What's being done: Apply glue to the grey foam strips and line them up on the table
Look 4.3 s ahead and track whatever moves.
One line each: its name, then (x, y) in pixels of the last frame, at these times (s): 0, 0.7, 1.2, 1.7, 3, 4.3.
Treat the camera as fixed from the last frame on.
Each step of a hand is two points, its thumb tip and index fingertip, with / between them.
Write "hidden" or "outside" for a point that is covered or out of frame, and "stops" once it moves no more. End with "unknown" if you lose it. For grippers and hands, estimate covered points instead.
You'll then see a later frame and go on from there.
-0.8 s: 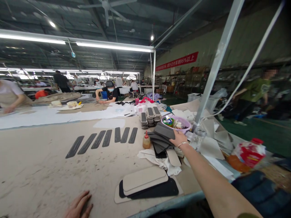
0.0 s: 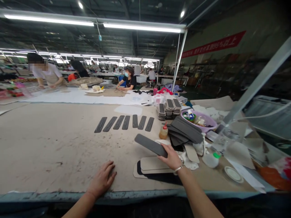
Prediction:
glue squeeze bottle with red nozzle: (164, 132) (164, 132) (164, 132) (164, 133) (117, 171) (110, 174)
grey foam strip: (151, 145) (150, 149) (118, 153) (108, 164) (104, 165) (109, 162)
small stack of grey foam strips: (151, 146) (150, 150) (150, 153) stops
left hand: (114, 173)/(114, 166) (111, 171)/(112, 165) (93, 155)/(106, 156) (93, 166)/(92, 162) (103, 184)/(107, 174) (86, 183)/(91, 180)
right hand: (159, 156)/(160, 143) (160, 154)/(159, 154) (130, 163)/(128, 162) (157, 137)/(163, 132) (110, 185)/(116, 170) (105, 182)/(106, 170)

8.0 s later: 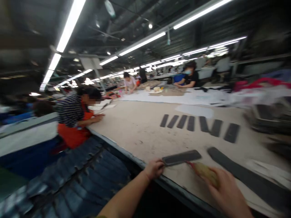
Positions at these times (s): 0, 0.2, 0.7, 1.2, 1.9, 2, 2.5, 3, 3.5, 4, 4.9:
glue squeeze bottle with red nozzle: (204, 173) (211, 170) (220, 167) (200, 167) (218, 165) (227, 164) (228, 162) (219, 166) (218, 169) (225, 173) (266, 169)
grey foam strip: (181, 157) (183, 157) (183, 158) (184, 158) (182, 154) (180, 148) (155, 113) (159, 116) (163, 119) stops
left hand: (167, 169)/(168, 169) (166, 165)/(168, 165) (166, 165)/(168, 165) (167, 165)/(169, 165) (166, 165)/(168, 165) (165, 162)/(165, 163) (145, 108)/(145, 110) (156, 121)/(154, 122) (159, 126)/(158, 126) (159, 124)/(158, 122) (216, 159)/(215, 158)
right hand: (204, 179)/(206, 170) (214, 176)/(216, 167) (222, 171)/(226, 163) (201, 174)/(202, 163) (220, 167)/(226, 161) (227, 165)/(235, 162) (237, 164)/(240, 163) (230, 167)/(230, 165) (228, 169)/(227, 167) (231, 172)/(231, 169) (281, 172)/(277, 171)

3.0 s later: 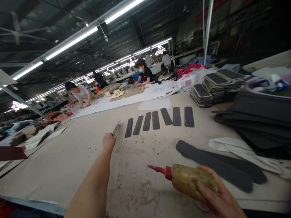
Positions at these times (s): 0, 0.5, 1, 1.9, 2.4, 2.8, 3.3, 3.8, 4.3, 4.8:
glue squeeze bottle with red nozzle: (191, 181) (191, 185) (199, 183) (231, 163) (242, 166) (195, 176) (181, 178) (173, 189) (154, 217) (166, 205)
grey foam strip: (116, 128) (123, 129) (126, 129) (123, 131) stops
grey foam strip: hidden hidden hidden (198, 158) (197, 159) (152, 177) (157, 177) (146, 189) (155, 181) (151, 201)
grey foam strip: hidden hidden hidden hidden hidden (146, 172) (155, 164) stops
left hand: (115, 136)/(114, 137) (122, 140)/(121, 140) (120, 137)/(120, 135) (186, 157)/(184, 155) (177, 153)/(175, 152) (142, 207)/(143, 204) (134, 181)/(135, 174) (136, 217)/(139, 207) (134, 214)/(138, 209) outside/(136, 215)
right hand: (202, 181)/(199, 169) (201, 184)/(197, 171) (204, 183)/(201, 170) (245, 164)/(239, 160) (253, 173)/(248, 161) (207, 184)/(207, 168) (186, 183)/(189, 169) (180, 198)/(184, 178) outside/(158, 209) outside/(173, 197)

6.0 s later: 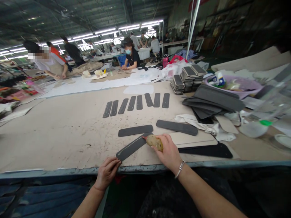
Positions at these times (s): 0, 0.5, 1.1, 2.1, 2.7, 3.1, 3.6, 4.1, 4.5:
glue squeeze bottle with red nozzle: (154, 142) (145, 152) (133, 163) (143, 157) (165, 138) (167, 141) (169, 134) (167, 133) (169, 136)
grey foam strip: (133, 147) (135, 145) (136, 146) (135, 146) (135, 148) (135, 147) (109, 141) (79, 100) (98, 113)
left hand: (119, 163)/(120, 161) (118, 164)/(120, 162) (117, 166)/(120, 164) (118, 165)/(119, 163) (119, 164)/(120, 163) (119, 163)/(120, 160) (86, 144)/(85, 144) (63, 103)/(61, 107) (96, 122)/(95, 123)
right hand: (155, 146)/(156, 138) (147, 157)/(148, 147) (136, 170)/(135, 157) (144, 163)/(145, 151) (165, 142)/(168, 133) (166, 144)/(169, 135) (175, 133)/(177, 128) (172, 132)/(173, 127) (174, 133)/(175, 128)

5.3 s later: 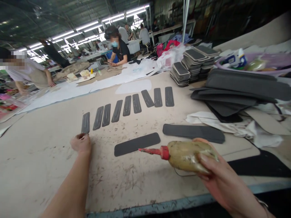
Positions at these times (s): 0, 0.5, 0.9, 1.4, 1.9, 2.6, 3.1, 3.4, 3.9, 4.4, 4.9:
glue squeeze bottle with red nozzle: (189, 156) (179, 160) (149, 195) (135, 207) (166, 171) (140, 206) (149, 207) (176, 173) (153, 196) (181, 154) (182, 162)
grey foam strip: (137, 144) (132, 155) (135, 169) stops
left hand: (88, 135)/(85, 134) (119, 175)/(118, 168) (115, 205)/(118, 197) (116, 203)/(119, 198) (117, 203)/(119, 198) (116, 204)/(118, 200) (116, 204)/(119, 201) (117, 203)/(118, 201) (117, 203)/(119, 197) (116, 204)/(119, 196) (118, 200)/(120, 195)
right hand: (201, 156)/(197, 142) (189, 162)/(188, 147) (153, 204)/(155, 182) outside/(135, 200) (168, 178)/(168, 164) (144, 215)/(144, 196) (154, 217)/(152, 199) (179, 179)/(179, 165) (155, 207)/(153, 187) (182, 158)/(186, 146) (183, 167)/(186, 152)

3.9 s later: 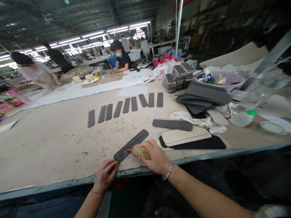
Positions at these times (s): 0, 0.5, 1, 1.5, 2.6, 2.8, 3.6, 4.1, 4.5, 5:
glue squeeze bottle with red nozzle: (140, 152) (159, 131) (158, 135) (158, 133) (155, 140) (155, 137) (185, 118) (193, 118) (189, 119) (165, 131)
grey foam strip: (131, 145) (131, 145) (131, 145) (79, 131) (82, 122) (83, 122) (87, 122) stops
grey foam strip: (172, 124) (172, 124) (172, 124) (172, 124) (172, 124) (172, 124) (172, 124) (169, 123) (168, 122) (144, 145)
left hand: (117, 166)/(119, 163) (116, 166)/(119, 163) (118, 164)/(119, 161) (51, 137)/(52, 139) (84, 132)/(83, 131) unknown
right hand: (141, 158)/(140, 147) (159, 134)/(162, 127) (159, 138)/(161, 130) (160, 133)/(164, 126) (157, 138)/(162, 131) (158, 135)/(161, 129) (193, 119)/(191, 120) (203, 118)/(200, 119) (198, 118)/(197, 118) (171, 131)/(173, 126)

